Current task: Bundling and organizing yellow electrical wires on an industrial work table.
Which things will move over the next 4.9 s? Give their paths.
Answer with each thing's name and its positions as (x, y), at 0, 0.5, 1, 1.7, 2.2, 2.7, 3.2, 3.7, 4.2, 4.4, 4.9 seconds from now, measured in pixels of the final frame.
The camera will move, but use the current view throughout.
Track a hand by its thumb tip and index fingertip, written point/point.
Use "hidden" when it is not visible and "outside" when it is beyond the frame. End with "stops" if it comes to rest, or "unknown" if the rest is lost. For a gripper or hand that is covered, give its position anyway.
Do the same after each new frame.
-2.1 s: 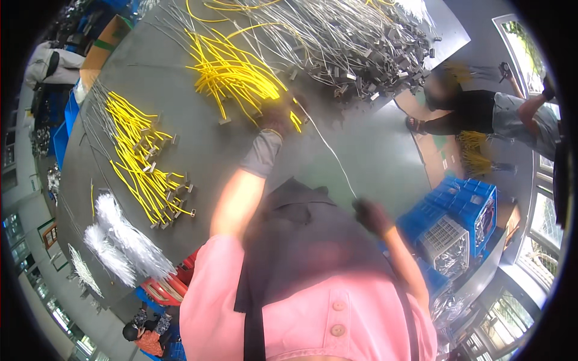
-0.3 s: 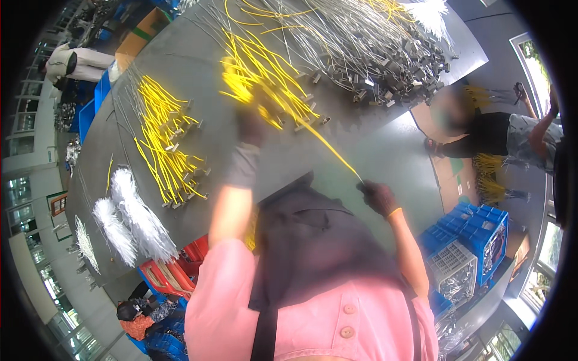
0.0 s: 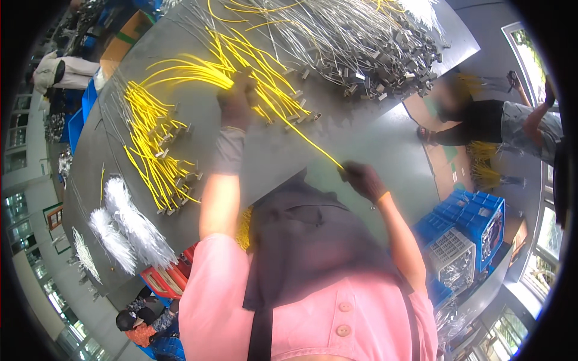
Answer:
bundle of yellow sleeves: (199, 72) (129, 48) (206, 82) (226, 119) (263, 92) (273, 92) (273, 70) (257, 49) (258, 73) (281, 88) (326, 101)
steel wire with metal block: (303, 135) (312, 129) (265, 88) hidden hidden hidden hidden hidden hidden hidden hidden
steel wire with metal block: hidden hidden hidden (276, 33) (311, 81) (344, 172) (356, 169) (352, 155) (346, 174) (345, 172) (328, 94)
left hand: (249, 74)/(252, 72) (174, 35)/(175, 30) (230, 95)/(238, 94) (262, 154)/(267, 153) (314, 116)/(316, 118) (325, 116)/(325, 113) (317, 83)/(318, 81) (293, 63)/(297, 55) (294, 98)/(298, 81) (319, 110)/(320, 108) (359, 155)/(356, 155)
right hand: (344, 176)/(341, 170) (351, 177)/(348, 175) (286, 66)/(283, 58) (287, 65)/(294, 61) (341, 129)/(341, 122) (373, 263)/(375, 263) (383, 270)/(384, 268) (385, 258)/(387, 251) (382, 256)/(381, 253) (377, 238)/(375, 235) (357, 170)/(355, 167)

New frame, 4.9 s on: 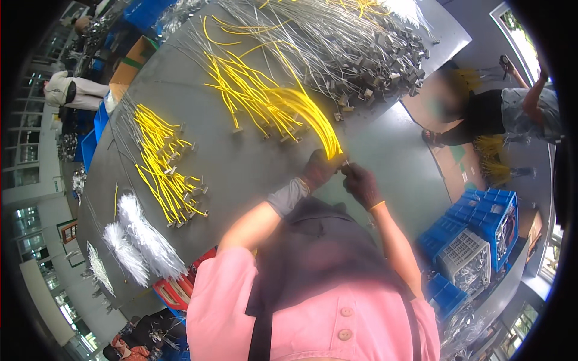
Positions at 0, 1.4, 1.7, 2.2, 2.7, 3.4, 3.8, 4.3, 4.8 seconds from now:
bundle of yellow sleeves: (309, 110) (180, 89) (237, 103) (279, 93) (286, 87) (316, 121) (269, 114) (214, 110) (217, 94)
steel wire with metal block: (312, 104) (288, 123) (288, 123) hidden hidden hidden hidden hidden hidden
steel wire with metal block: hidden hidden (311, 70) (332, 127) (359, 181) (360, 174) (325, 144) (315, 160) (315, 149)
left hand: (344, 158)/(343, 159) (217, 101)/(215, 89) (267, 116)/(266, 113) (327, 113)/(327, 114) (330, 104)/(332, 100) (355, 152)/(359, 151) (307, 137)/(311, 129) (252, 110)/(253, 105) (248, 104)/(251, 92)
right hand: (346, 173)/(345, 171) (332, 132)/(334, 126) (331, 102)/(335, 95) (356, 194)/(357, 190) (383, 277)/(381, 276) (374, 223)/(374, 218) (359, 191)/(359, 187) (357, 206)/(357, 205) (353, 190)/(352, 187)

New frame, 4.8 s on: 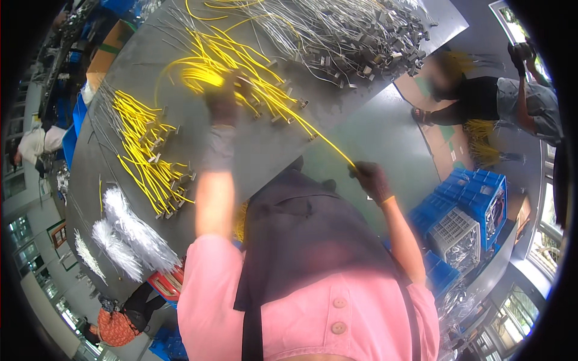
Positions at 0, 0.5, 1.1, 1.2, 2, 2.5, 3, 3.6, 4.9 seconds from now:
bundle of yellow sleeves: (197, 74) (117, 81) (224, 67) (238, 61) (240, 67) (295, 98) (240, 78) (230, 72) (264, 82)
steel wire with metal block: (312, 129) (302, 122) (281, 103) (281, 103) hidden hidden hidden hidden hidden
steel wire with metal block: hidden hidden (287, 46) (294, 63) (352, 146) (330, 106) (296, 107) (226, 38) hidden
left hand: (234, 82)/(237, 69) (159, 67)/(163, 65) (266, 73)/(267, 73) (285, 71)/(286, 72) (283, 66)/(287, 64) (345, 122)/(349, 121) (289, 89)/(293, 89) (261, 79)/(255, 80) (314, 97)/(311, 88)
right hand: (353, 171)/(352, 168) (345, 155)/(342, 153) (307, 86)/(307, 78) (316, 111)/(316, 102) (384, 235)/(383, 232) (356, 174)/(352, 168) (343, 166)/(340, 167) (256, 63)/(264, 53) (391, 218)/(392, 218)

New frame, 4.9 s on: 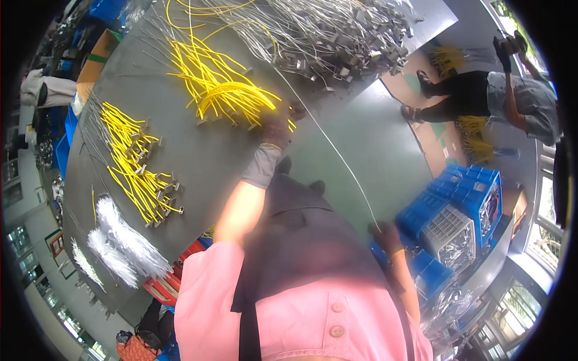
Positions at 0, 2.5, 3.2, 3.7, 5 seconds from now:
bundle of yellow sleeves: (237, 93) (174, 133) (194, 101) (181, 86) (119, 193)
pile of yellow-sleeved wires: (208, 72) (208, 72) (208, 72) (209, 66) (180, 135)
steel wire with metal block: (332, 146) (234, 152) (231, 118) hidden hidden
left hand: (288, 106)/(285, 96) (195, 148)/(198, 138) (229, 108)/(228, 105) (211, 97)/(210, 94) (135, 202)/(140, 206)
right hand: (371, 228)/(373, 228) (266, 171)/(254, 159) (236, 133)/(230, 123) (204, 98)/(208, 90) (138, 143)/(140, 130)

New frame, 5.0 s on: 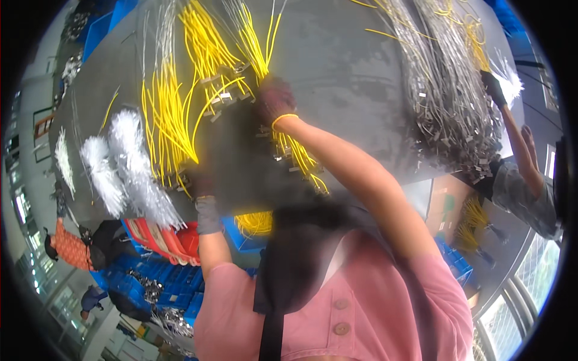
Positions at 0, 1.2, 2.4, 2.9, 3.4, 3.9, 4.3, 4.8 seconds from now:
bundle of yellow sleeves: (176, 135) (273, 46) (306, 26) (299, 35) (303, 46) (377, 90) (393, 162) (423, 157)
pile of yellow-sleeved wires: (271, 99) (234, 92) stops
single yellow sleeve: (384, 34) (384, 34) (387, 43) (311, 40) (304, 39) hidden hidden hidden
single curved yellow sleeve: hidden outside outside outside (347, 29) (370, 92) (374, 158) (393, 117)
left hand: (198, 159)/(201, 165) (292, 85)/(293, 84) (341, 49)/(337, 50) (333, 58)/(336, 58) (339, 78)/(340, 75) (390, 142)/(394, 139) (394, 197)/(394, 196) (434, 188)/(433, 185)
right hand: (261, 99)/(271, 85) (320, 196)/(313, 184) (338, 17)/(340, 16) outside (393, 9)/(397, 10) (398, 152)/(396, 142) (448, 159)/(447, 164) (438, 222)/(435, 215)

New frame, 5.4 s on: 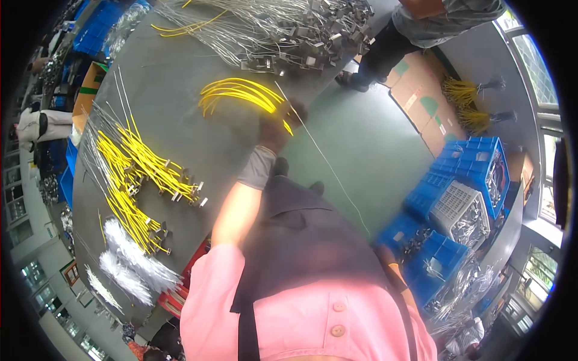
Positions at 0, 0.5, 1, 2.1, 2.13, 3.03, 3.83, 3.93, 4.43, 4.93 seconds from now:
bundle of yellow sleeves: (244, 90) (218, 117) (245, 132) (171, 106) (174, 101) (246, 84) (253, 123) (249, 128) (224, 126) (218, 109)
steel wire with metal block: (325, 161) (324, 173) (280, 118) (188, 85) stops
steel wire with metal block: hidden hidden hidden (222, 53) (230, 50) (326, 156) (354, 182) (353, 185) (331, 172) (276, 129)
left hand: (287, 103)/(295, 101) (259, 113)/(262, 107) (292, 142)/(298, 138) (212, 104)/(211, 110) (208, 112)/(206, 118) (294, 100)/(296, 101) (296, 123)/(295, 119) (291, 128)/(290, 123) (266, 120)/(270, 116) (265, 115)/(271, 113)
right hand: (372, 248)/(372, 248) (381, 248)/(381, 248) (325, 176)/(322, 172) (250, 58)/(258, 56) (247, 62)/(258, 63) (374, 233)/(374, 232) (403, 237)/(404, 238) (401, 239)/(401, 240) (391, 234)/(389, 232) (328, 168)/(323, 167)

